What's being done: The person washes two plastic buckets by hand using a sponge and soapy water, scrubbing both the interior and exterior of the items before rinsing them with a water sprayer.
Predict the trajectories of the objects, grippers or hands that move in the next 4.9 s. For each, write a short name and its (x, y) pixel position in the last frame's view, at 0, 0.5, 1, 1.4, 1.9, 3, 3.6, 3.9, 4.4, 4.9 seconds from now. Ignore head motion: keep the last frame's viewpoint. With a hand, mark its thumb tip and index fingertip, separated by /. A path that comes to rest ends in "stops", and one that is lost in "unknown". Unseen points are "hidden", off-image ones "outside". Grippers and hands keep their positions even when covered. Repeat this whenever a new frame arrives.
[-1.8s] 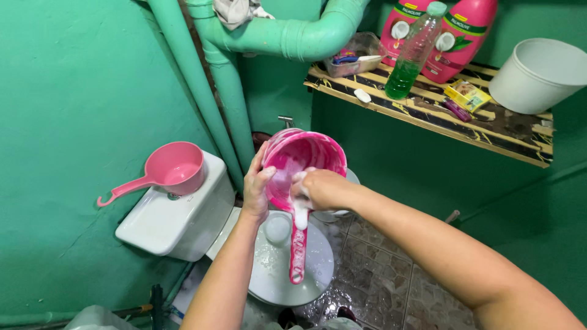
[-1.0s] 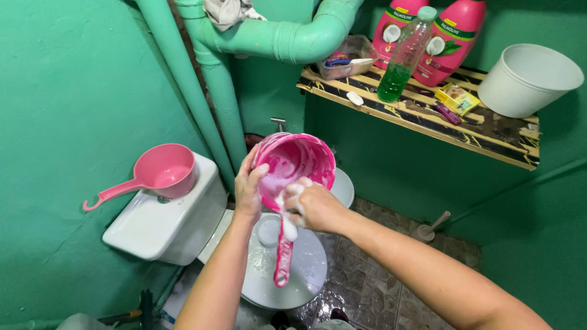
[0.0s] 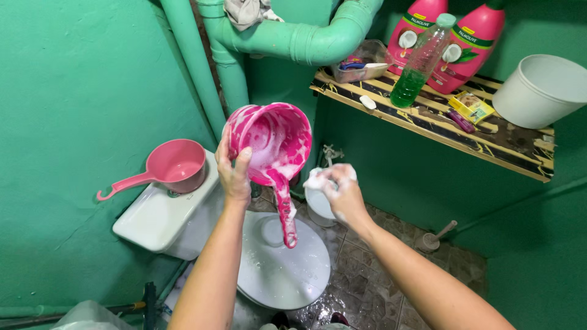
magenta plastic dipper: (271, 142) (301, 148) (272, 164) (241, 177) (231, 216) (243, 182) (251, 183) (247, 182) (246, 160) (241, 153)
blue soapy sponge: (321, 179) (308, 189) (294, 203) (288, 238) (272, 231) stops
chrome hand sprayer with hose: (284, 122) (284, 122) (284, 122) (284, 122) (284, 122) (272, 129) (274, 150) (280, 142) (282, 138) (287, 131)
left hand: (247, 150)/(230, 124) (282, 169)/(263, 154) (274, 190)/(284, 197) (241, 204)/(244, 204) (239, 235)/(242, 246) (254, 201)/(247, 205) (253, 207)/(244, 200) (245, 214)/(245, 194) (254, 194)/(253, 171) (252, 188)/(253, 165)
right hand: (320, 184)/(318, 180) (298, 181)/(293, 180) (282, 199)/(286, 190) (285, 228)/(289, 221) (283, 228)/(288, 218) (273, 140)/(279, 135) (277, 165)/(282, 158) (282, 156)/(288, 150) (282, 153)/(289, 147) (287, 146)/(294, 143)

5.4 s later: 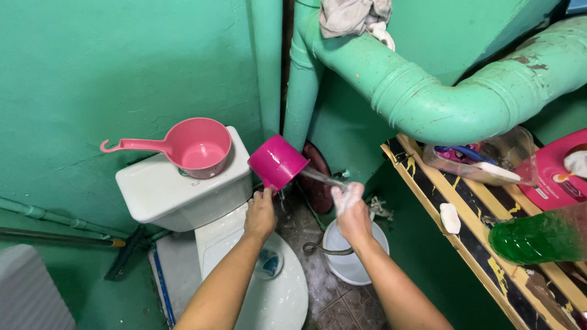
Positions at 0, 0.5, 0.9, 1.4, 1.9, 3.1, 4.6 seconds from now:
magenta plastic dipper: (278, 162) (285, 177) (295, 179) (296, 185) (296, 186) (287, 167) (293, 191)
chrome hand sprayer with hose: (339, 185) (344, 174) (323, 180) (326, 180) (331, 175) (330, 187) (307, 204)
left hand: (268, 214)/(271, 193) (270, 214)/(269, 195) (275, 216)/(270, 194) (276, 222)/(270, 201) (272, 224)/(268, 204) (270, 208)/(265, 188) (291, 192)/(294, 192)
right hand: (336, 189)/(349, 187) (337, 179)/(350, 178) (327, 183)/(340, 181) (322, 186)/(335, 184) (325, 180)/(338, 180) (327, 192)/(340, 193) (307, 212)/(321, 206)

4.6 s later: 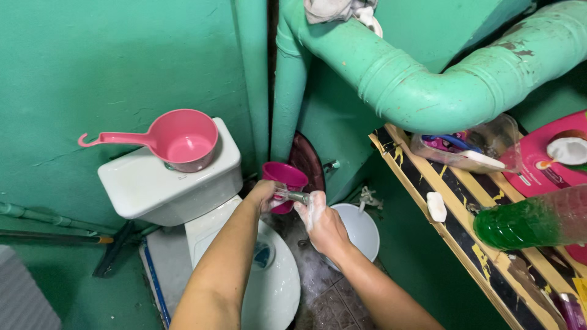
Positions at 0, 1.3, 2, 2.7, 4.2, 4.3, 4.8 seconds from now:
magenta plastic dipper: (285, 184) (277, 191) (278, 176) (286, 170) (276, 172) (276, 171) (279, 147)
chrome hand sprayer with hose: (298, 197) (306, 190) (312, 190) (309, 184) (316, 192) stops
left hand: (284, 185)/(286, 185) (277, 182)/(278, 182) (274, 193)/(276, 192) (258, 192)/(259, 204) (255, 207)/(249, 207) (255, 210)/(249, 205) (251, 198)/(252, 192)
right hand: (298, 205)/(313, 199) (303, 197)/(316, 193) (310, 195)/(323, 193) (309, 195)/(304, 187) (315, 199)/(316, 182) stops

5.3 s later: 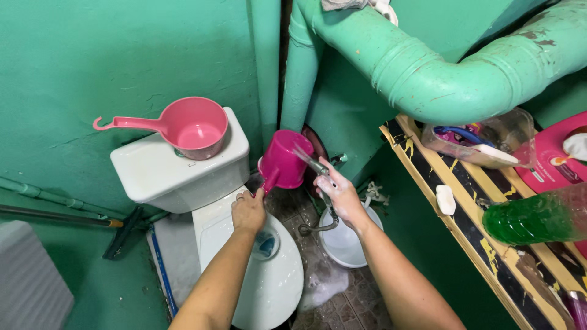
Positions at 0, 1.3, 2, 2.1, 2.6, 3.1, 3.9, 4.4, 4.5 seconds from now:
magenta plastic dipper: (286, 159) (284, 166) (290, 163) (293, 161) (293, 163) (284, 174) (273, 162) (279, 168) (278, 168)
chrome hand sprayer with hose: (319, 169) (309, 175) (287, 197) (296, 191) (320, 170) (326, 173) (324, 168) (308, 184) (308, 186)
left hand: (259, 202)/(260, 195) (249, 200)/(254, 191) (249, 192)/(251, 183) (250, 189)/(253, 182) (247, 199)/(248, 187) (236, 209)/(236, 198) (241, 208)/(234, 197) (244, 216)/(239, 204) (243, 215)/(238, 204)
right hand: (319, 182)/(321, 160) (304, 187)/(305, 167) (289, 209)/(287, 187) (293, 203)/(293, 182) (316, 181)/(318, 161) (324, 181)/(325, 163) (323, 179)/(325, 158) (309, 196)/(305, 175) (310, 196)/(305, 177)

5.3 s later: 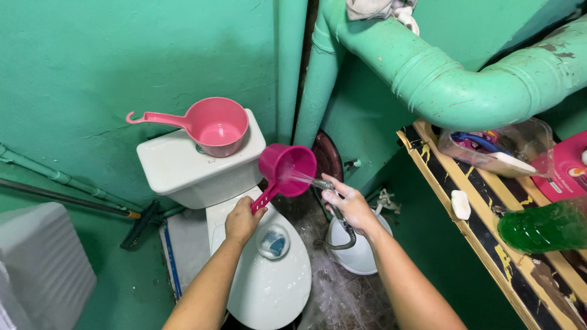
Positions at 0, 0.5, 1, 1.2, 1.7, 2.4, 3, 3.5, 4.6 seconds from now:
magenta plastic dipper: (288, 170) (285, 165) (301, 161) (298, 160) (284, 158) (272, 112) (202, 102) (200, 124) (200, 124)
chrome hand sprayer with hose: (324, 185) (323, 180) (342, 176) (336, 184) (343, 182) (340, 184) (319, 186) (318, 202) (356, 167)
left hand: (266, 210)/(252, 211) (263, 209)/(261, 201) (273, 195)/(276, 189) (265, 199)/(268, 193) (249, 205)/(252, 197) (235, 172)/(236, 170) (148, 125)/(152, 130) (133, 127)/(108, 128) (254, 252)/(247, 242)
right hand: (324, 195)/(322, 178) (321, 190)/(320, 171) (336, 186)/(340, 166) (332, 192)/(336, 170) (336, 187)/(344, 169) (329, 188)/(338, 173) (303, 188)/(309, 175) (296, 202)/(305, 192) (342, 167)/(355, 163)

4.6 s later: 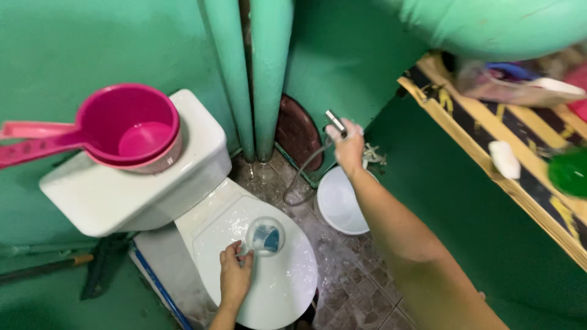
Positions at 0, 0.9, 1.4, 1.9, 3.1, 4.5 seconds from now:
blue soapy sponge: (267, 238) (267, 238) (263, 229) (260, 217) (258, 226) (258, 226)
chrome hand sprayer with hose: (337, 124) (337, 99) (345, 94) (345, 85) hidden hidden
small clear round container: (265, 237) (260, 230) (260, 228) (257, 218) (253, 228) (253, 228)
white plastic pail: (347, 201) (347, 201) (347, 201) (347, 201) (357, 215) (351, 220)
left hand: (251, 252)/(239, 242) (246, 239)/(234, 234) (250, 240)/(243, 231) (252, 233)/(245, 224) (302, 251)/(297, 239) (304, 244)/(299, 230)
right hand: (328, 129)/(341, 122) (327, 108)/(336, 100) (333, 104)/(343, 98) (332, 200)/(335, 200) (364, 216)/(363, 215) (317, 210)/(322, 210)

